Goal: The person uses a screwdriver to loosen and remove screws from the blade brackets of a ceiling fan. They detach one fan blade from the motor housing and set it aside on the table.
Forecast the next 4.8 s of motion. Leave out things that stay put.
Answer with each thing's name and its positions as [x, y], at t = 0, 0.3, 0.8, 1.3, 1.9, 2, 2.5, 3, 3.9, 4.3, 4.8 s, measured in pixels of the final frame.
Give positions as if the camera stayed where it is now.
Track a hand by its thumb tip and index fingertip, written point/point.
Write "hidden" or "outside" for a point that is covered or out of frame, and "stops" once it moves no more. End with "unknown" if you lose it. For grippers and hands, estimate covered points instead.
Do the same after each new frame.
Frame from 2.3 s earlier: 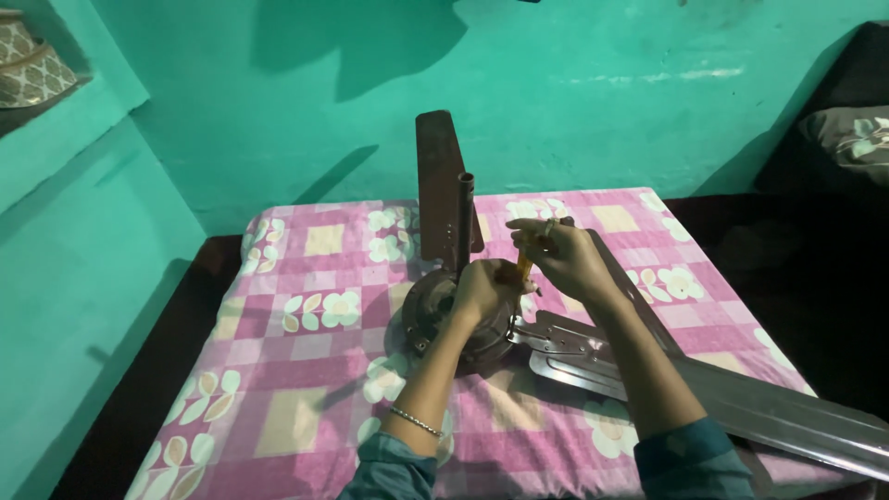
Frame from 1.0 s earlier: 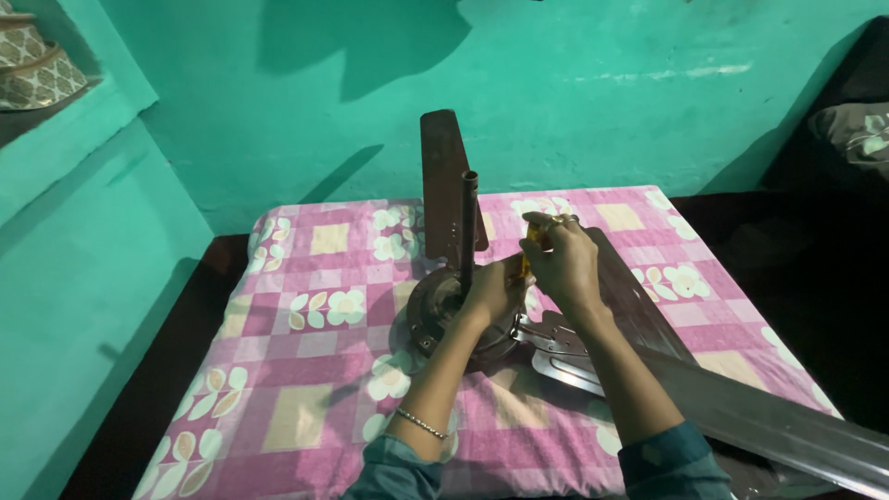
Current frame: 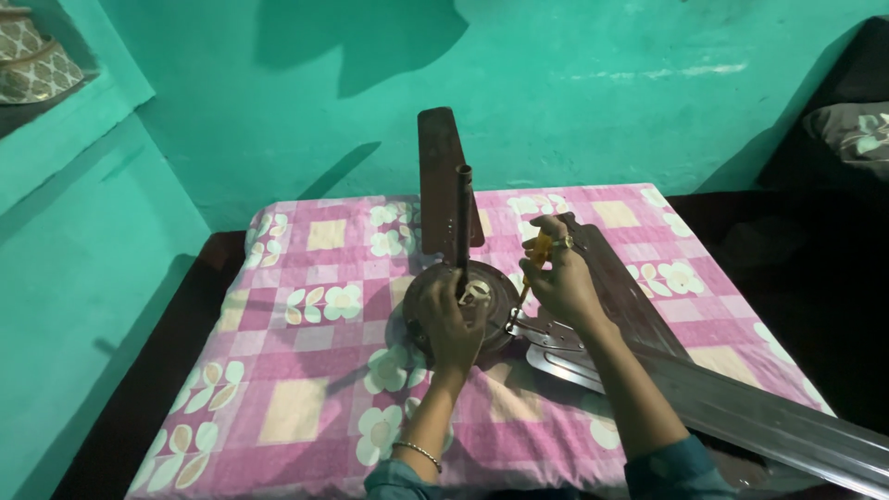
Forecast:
left hand: [485, 297]/[455, 271] [490, 307]/[442, 274] [495, 283]/[485, 253] [515, 281]/[520, 267] [528, 269]/[519, 265] [529, 266]/[525, 258] [532, 269]/[512, 259] [530, 267]/[516, 259] [519, 259]/[518, 256] [523, 262]/[524, 259] [528, 269]/[528, 262]
right hand: [523, 259]/[537, 222] [524, 260]/[526, 220] [528, 239]/[526, 207] [528, 241]/[520, 208] [525, 239]/[521, 212] [528, 235]/[529, 209] [517, 232]/[520, 212] [519, 232]/[522, 206] [513, 234]/[516, 210] [521, 232]/[524, 204] [528, 237]/[527, 204]

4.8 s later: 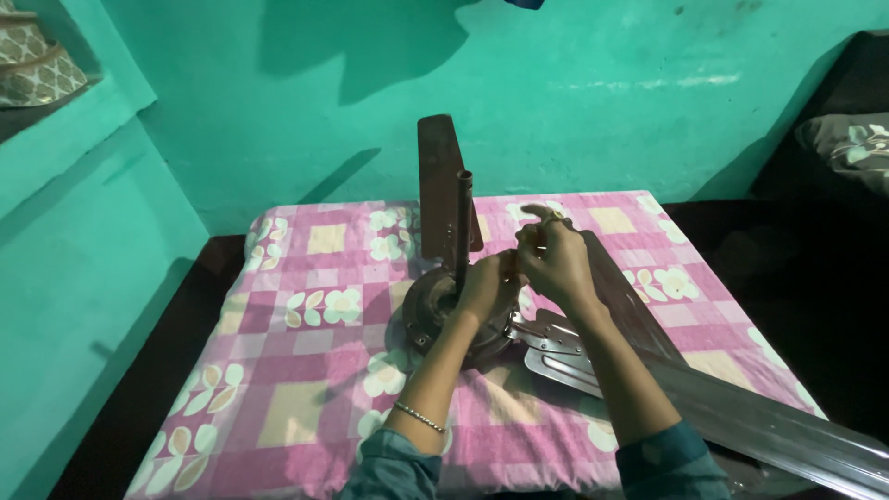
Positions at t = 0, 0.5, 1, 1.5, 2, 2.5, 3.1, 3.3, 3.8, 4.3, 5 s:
yellow-handled screwdriver: [521, 265] [522, 269] [522, 268] [517, 270] [514, 267] [511, 267] [508, 268] [509, 265] [508, 266] [504, 264] [481, 275]
left hand: [526, 275]/[526, 268] [525, 275]/[522, 266] [532, 274]/[516, 261] [524, 273]/[511, 262] [523, 272]/[508, 260] [524, 272]/[509, 262] [523, 278]/[521, 256] [517, 275]/[513, 268] [518, 279]/[512, 274] [512, 272]/[506, 273] [498, 279]/[490, 270]
right hand: [526, 242]/[525, 211] [528, 239]/[526, 214] [525, 238]/[519, 218] [519, 247]/[519, 219] [514, 238]/[514, 217] [514, 239]/[512, 217] [516, 245]/[508, 213] [506, 245]/[506, 215] [509, 240]/[508, 218] [510, 256]/[512, 218] [509, 326]/[505, 323]

